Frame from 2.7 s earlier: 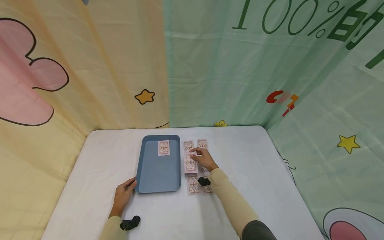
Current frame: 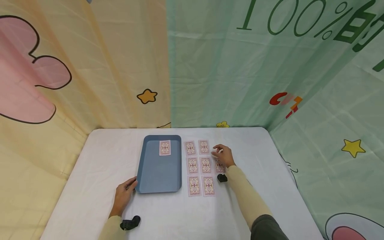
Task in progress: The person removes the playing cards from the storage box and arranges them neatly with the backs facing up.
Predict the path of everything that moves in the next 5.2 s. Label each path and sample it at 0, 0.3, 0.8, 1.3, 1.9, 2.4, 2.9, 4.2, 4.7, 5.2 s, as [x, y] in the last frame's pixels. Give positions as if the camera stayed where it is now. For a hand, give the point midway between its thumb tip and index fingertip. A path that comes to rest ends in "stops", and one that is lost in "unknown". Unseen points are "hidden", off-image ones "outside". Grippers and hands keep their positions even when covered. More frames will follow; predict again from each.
red-backed playing card: [165, 148] [165, 148] [165, 148] [165, 148] [165, 148] [165, 149] [165, 151] [161, 157] [172, 159] [188, 163]
right hand: [211, 151] [199, 148] [180, 146] [165, 146] [163, 146] [163, 147] [163, 148] [161, 151] [170, 152] [185, 156]

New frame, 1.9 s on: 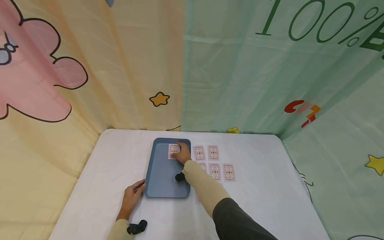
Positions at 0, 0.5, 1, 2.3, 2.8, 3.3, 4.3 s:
red-backed playing card: [174, 151] [174, 152] [174, 154] [170, 161] [181, 163] [197, 168] [229, 187]
right hand: [173, 149] [173, 150] [173, 151] [170, 155] [180, 157] [194, 161] [227, 179]

